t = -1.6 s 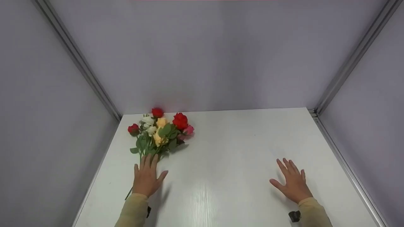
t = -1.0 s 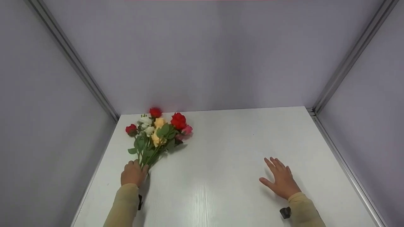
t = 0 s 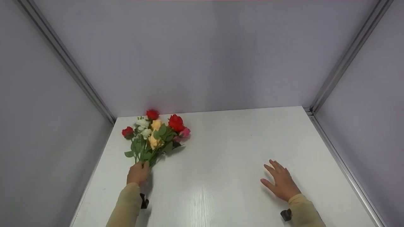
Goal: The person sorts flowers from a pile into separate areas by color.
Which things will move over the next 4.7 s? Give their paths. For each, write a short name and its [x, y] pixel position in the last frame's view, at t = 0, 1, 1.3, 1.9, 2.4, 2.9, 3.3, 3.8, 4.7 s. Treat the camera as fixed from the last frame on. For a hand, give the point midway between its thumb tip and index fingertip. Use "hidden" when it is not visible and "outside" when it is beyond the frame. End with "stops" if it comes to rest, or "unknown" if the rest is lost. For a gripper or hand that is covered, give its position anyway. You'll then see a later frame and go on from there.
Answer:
large red rose: [170, 130] [158, 118] [161, 117] [215, 127] [242, 129] [251, 136] [272, 135] [299, 132] [301, 129]
left hand: [145, 165] [139, 145] [156, 143] [206, 154] [234, 168] [212, 166] [164, 164] [136, 166] [136, 169]
right hand: [262, 172] [260, 174] [255, 172] [233, 157] [232, 156] [247, 157] [285, 154] [314, 155] [316, 156]

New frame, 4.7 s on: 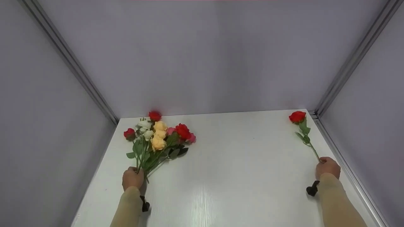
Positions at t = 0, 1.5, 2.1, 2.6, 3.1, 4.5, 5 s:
white multi-bloom flower sprig: [143, 129] [137, 133] [142, 135] [131, 129] [142, 122] [238, 135] [242, 139]
left hand: [138, 170] [133, 168] [126, 163] [123, 157] [133, 151] [222, 162] [216, 166]
right hand: [321, 161] [321, 164] [320, 165] [320, 166] [312, 158] [223, 155] [238, 154]

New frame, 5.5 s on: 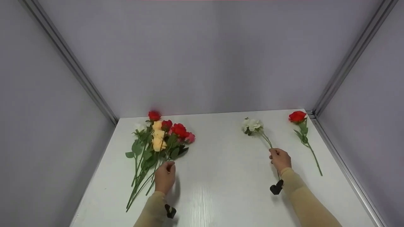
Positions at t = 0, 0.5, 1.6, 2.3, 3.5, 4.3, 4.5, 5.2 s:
white multi-bloom flower sprig: [260, 134] [270, 132] stops
white rose: [138, 141] [138, 141] [138, 141] [138, 141] [130, 145] [131, 141] [138, 136] [184, 121]
left hand: [174, 165] [142, 168] [138, 177] [134, 175] [122, 175] [131, 158] [137, 154] [191, 148]
right hand: [270, 150] [284, 152] [286, 164] [286, 164] [286, 163] [287, 162] [286, 160] [242, 156]

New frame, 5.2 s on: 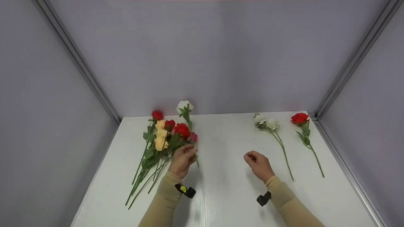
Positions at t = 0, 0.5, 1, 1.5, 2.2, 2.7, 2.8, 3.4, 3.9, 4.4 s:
white rose: [187, 121] [215, 117] [209, 125] [246, 123] [273, 122] [272, 126] stops
left hand: [194, 147] [222, 154] [225, 158] [186, 160] [142, 167] [141, 172] [141, 172] stops
right hand: [244, 157] [227, 169] [234, 171] [267, 163] [284, 158] [281, 164] [280, 165] [278, 166] [280, 165] [284, 166]

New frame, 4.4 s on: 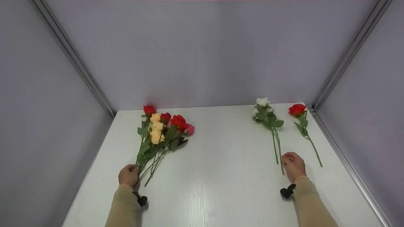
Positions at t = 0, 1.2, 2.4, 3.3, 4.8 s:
peach-yellow rose: [153, 145] [148, 145] [144, 141] [163, 147] [211, 128]
left hand: [136, 168] [133, 167] [134, 156] [170, 151] [176, 159]
right hand: [282, 156] [283, 155] [282, 156] [247, 156] [232, 162]

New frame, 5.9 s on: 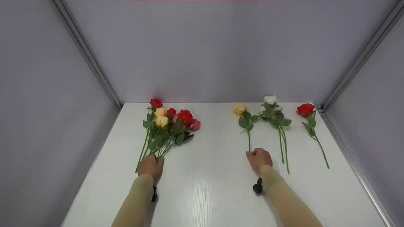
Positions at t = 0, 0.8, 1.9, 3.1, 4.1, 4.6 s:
small dark red rose: [171, 115] [171, 115] [171, 117] [173, 113] [229, 117] [236, 114]
left hand: [158, 159] [158, 159] [154, 158] [171, 138] [224, 168] [211, 168]
right hand: [248, 155] [247, 157] [248, 158] [248, 156] [220, 155] [244, 150]

